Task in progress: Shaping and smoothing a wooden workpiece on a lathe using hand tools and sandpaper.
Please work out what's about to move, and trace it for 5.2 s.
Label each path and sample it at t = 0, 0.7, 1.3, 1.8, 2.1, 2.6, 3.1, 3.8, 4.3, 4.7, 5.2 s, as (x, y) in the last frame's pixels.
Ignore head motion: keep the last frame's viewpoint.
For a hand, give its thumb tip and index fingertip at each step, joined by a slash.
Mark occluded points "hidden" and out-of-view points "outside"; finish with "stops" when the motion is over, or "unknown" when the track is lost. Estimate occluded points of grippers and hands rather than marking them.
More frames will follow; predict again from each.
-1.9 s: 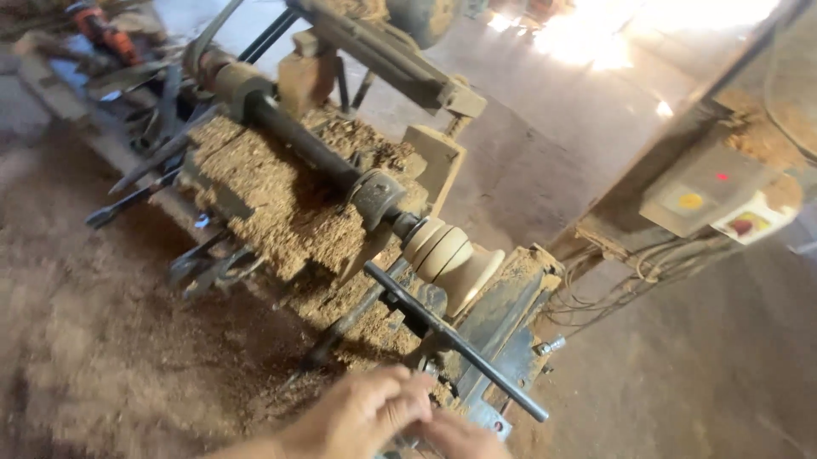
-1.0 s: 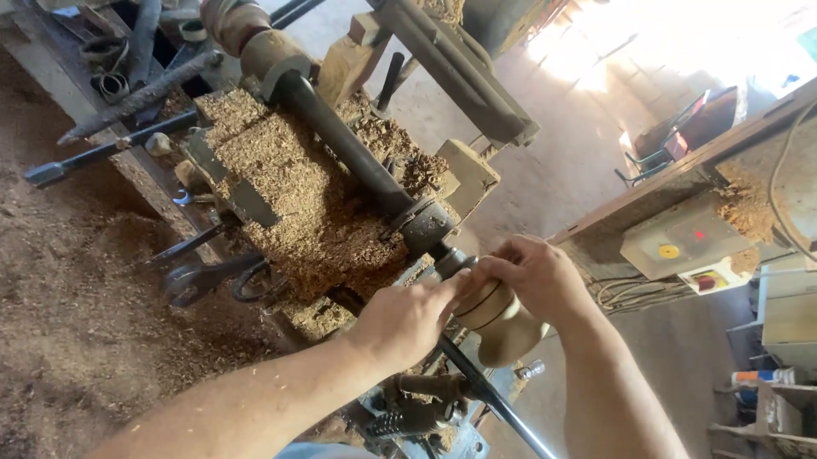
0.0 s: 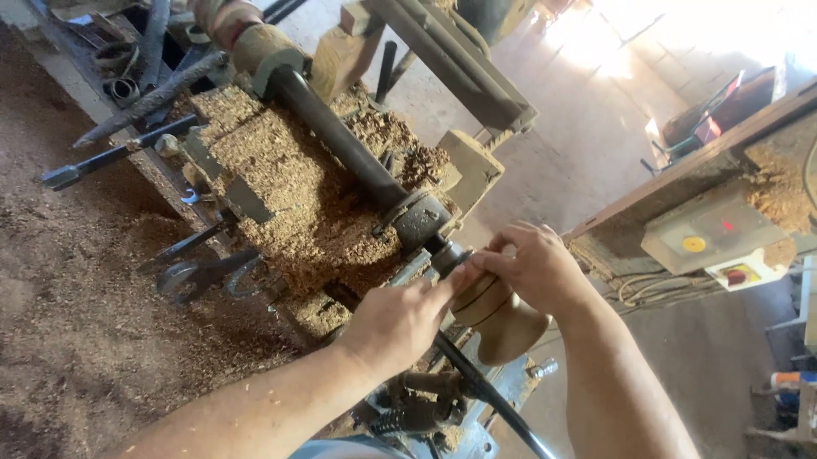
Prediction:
folded sandpaper strip: (468, 275) (481, 283) (485, 286) (494, 285) (490, 278) (505, 293) (496, 281) (503, 279) (519, 296) (520, 298) (526, 283)
left hand: (441, 299)/(459, 281) (459, 327)/(471, 285) (465, 326)/(482, 282) (471, 328)/(488, 278) (468, 318)/(485, 278) (475, 337)/(500, 304) (478, 322)/(491, 284) (485, 316)/(498, 279) (488, 338)/(516, 303) (475, 327)/(511, 302) (509, 322)/(526, 265)
right hand: (477, 259)/(491, 263) (485, 255)/(504, 269) (491, 261)/(509, 275) (498, 266)/(506, 279) (490, 259)/(506, 265) (506, 278)/(514, 284) (495, 262)/(501, 270) (502, 262)/(507, 266) (519, 283)/(524, 287) (526, 288)/(527, 288) (544, 272)/(538, 254)

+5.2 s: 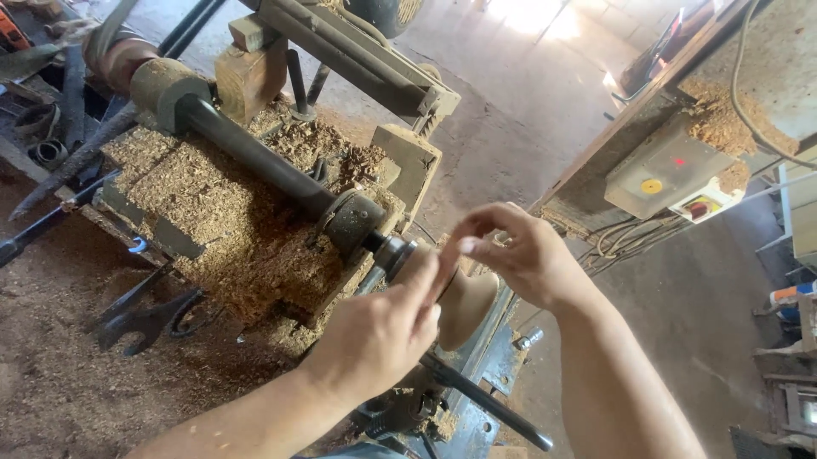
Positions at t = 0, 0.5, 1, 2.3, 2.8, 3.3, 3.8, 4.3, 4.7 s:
folded sandpaper strip: (447, 265) (447, 273) (422, 285) (429, 313) (442, 294) (452, 294) (447, 296) (445, 293) (424, 276)
left hand: (436, 308)/(440, 247) (440, 335)/(420, 271) (437, 356)/(418, 288) (380, 332)/(402, 324) (424, 345)/(448, 274) (420, 358)/(445, 299) (412, 370)/(439, 301) (400, 360)/(435, 296) (403, 334)/(414, 276)
right hand: (460, 250)/(460, 233) (425, 321)/(411, 248) (407, 335)/(416, 258) (458, 306)/(455, 302) (457, 281)/(474, 282) (448, 293)/(482, 279) (453, 290)/(484, 275) (451, 286)/(483, 270) (435, 269)/(460, 262)

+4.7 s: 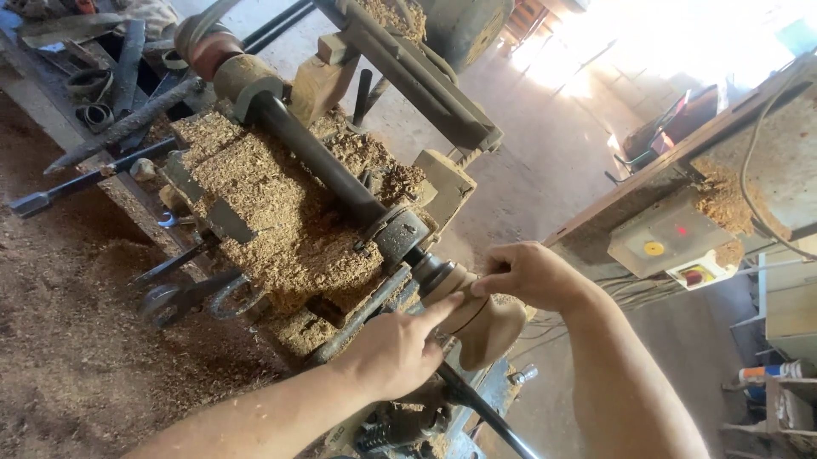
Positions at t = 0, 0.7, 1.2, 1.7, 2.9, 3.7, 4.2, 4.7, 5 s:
folded sandpaper strip: (466, 296) (459, 295) (464, 304) (493, 322) (492, 309) (503, 304) (533, 274) (515, 323) (503, 311)
left hand: (441, 346)/(458, 293) (437, 357)/(450, 297) (442, 358)/(460, 306) (475, 371)/(486, 334) (469, 358)/(442, 357) (460, 342)/(492, 311) unknown
right hand: (475, 291)/(500, 288) (464, 281)/(475, 273) (459, 297)/(494, 279) (492, 314)/(493, 281) (496, 302)/(500, 285) (510, 292)/(516, 291) (509, 284)/(510, 277) (511, 292)/(524, 289) (510, 291)/(524, 311)

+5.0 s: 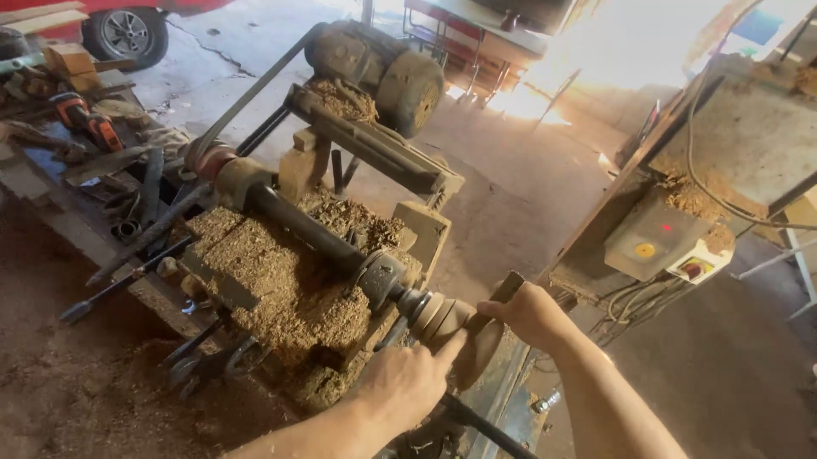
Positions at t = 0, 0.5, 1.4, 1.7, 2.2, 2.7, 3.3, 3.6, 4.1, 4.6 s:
folded sandpaper strip: (475, 324) (454, 311) (493, 330) (495, 333) (505, 341) (490, 333) (468, 322) (456, 315) (448, 315) (425, 294)
left hand: (432, 360)/(460, 331) (434, 362)/(438, 320) (468, 379)/(477, 339) (465, 386)/(474, 342) (463, 387)/(495, 352) (459, 388)/(474, 343) (434, 370)/(462, 328) (442, 366)/(447, 320) (431, 364)/(435, 325) (403, 352)/(418, 310)
right hand: (480, 306)/(496, 322) (452, 289)/(475, 304) (490, 305)/(515, 316) (492, 310)/(515, 324) (512, 325)/(528, 342) (491, 312)/(505, 318) (474, 304)/(481, 313) (457, 293)/(481, 305) (446, 293)/(470, 301) (451, 268)/(456, 261)

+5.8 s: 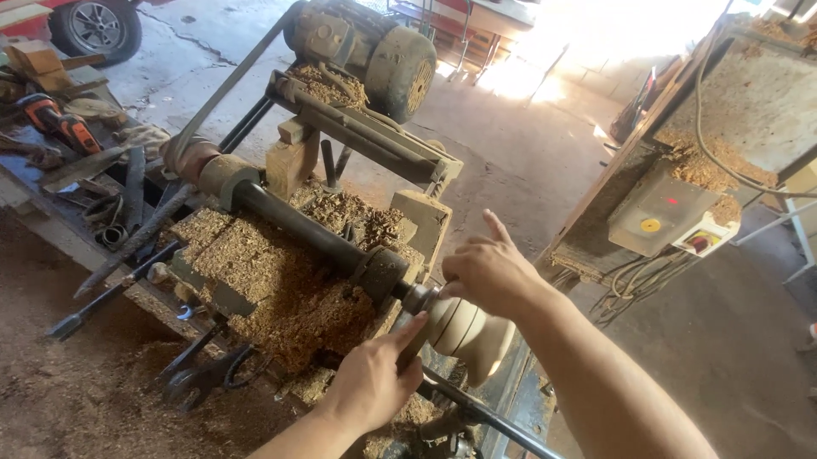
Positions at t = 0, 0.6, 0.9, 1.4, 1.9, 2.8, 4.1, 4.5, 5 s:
folded sandpaper strip: (430, 314) (417, 317) (420, 326) (441, 318) (450, 318) (501, 337) (517, 346) (518, 341) (510, 354)
left hand: (421, 362)/(428, 311) (405, 378)/(412, 327) (406, 387)/(412, 332) (427, 374)/(438, 329) (442, 371)/(445, 316) (484, 381)/(493, 333) (491, 401)/(506, 345) (477, 388)/(511, 345) (496, 398)/(500, 358)
right hand: (438, 303)/(453, 289) (417, 310)/(440, 296) (422, 314)/(447, 299) (445, 323)/(446, 310) (468, 326)/(451, 311) (508, 321)/(497, 325) (536, 353)/(514, 325) (540, 369)/(526, 327) (525, 361)/(502, 327)

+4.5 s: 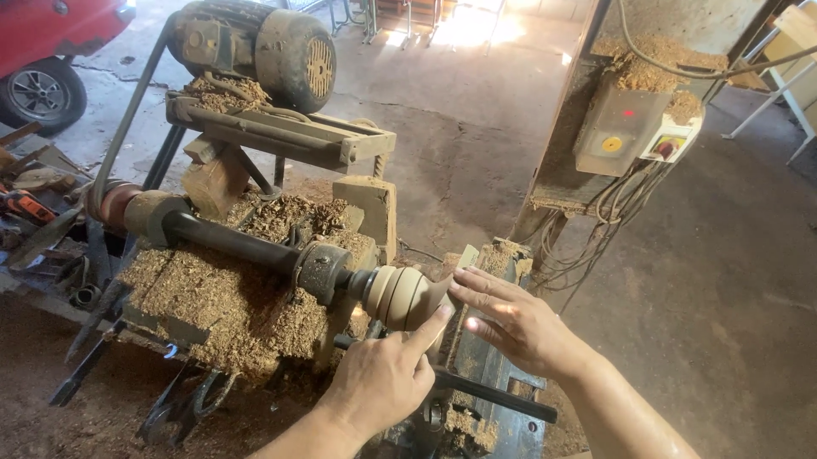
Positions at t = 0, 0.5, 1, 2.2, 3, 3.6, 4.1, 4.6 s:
folded sandpaper strip: (448, 301) (440, 316) (452, 336) (401, 314) (401, 320) (401, 317) (406, 314) (420, 318)
left hand: (420, 357)/(445, 307) (431, 364)/(440, 322) (429, 383)/(451, 339) (392, 368)/(405, 330) (375, 376)/(408, 323) (369, 374)/(402, 320) (375, 365)/(398, 336) (393, 368)/(423, 314)
right hand: (469, 324)/(452, 286) (441, 322)/(432, 292) (455, 330)/(439, 300) (403, 322)/(421, 296) (401, 320)/(422, 299) (405, 320)/(427, 294) (409, 306)/(432, 285) (427, 311)/(452, 284)

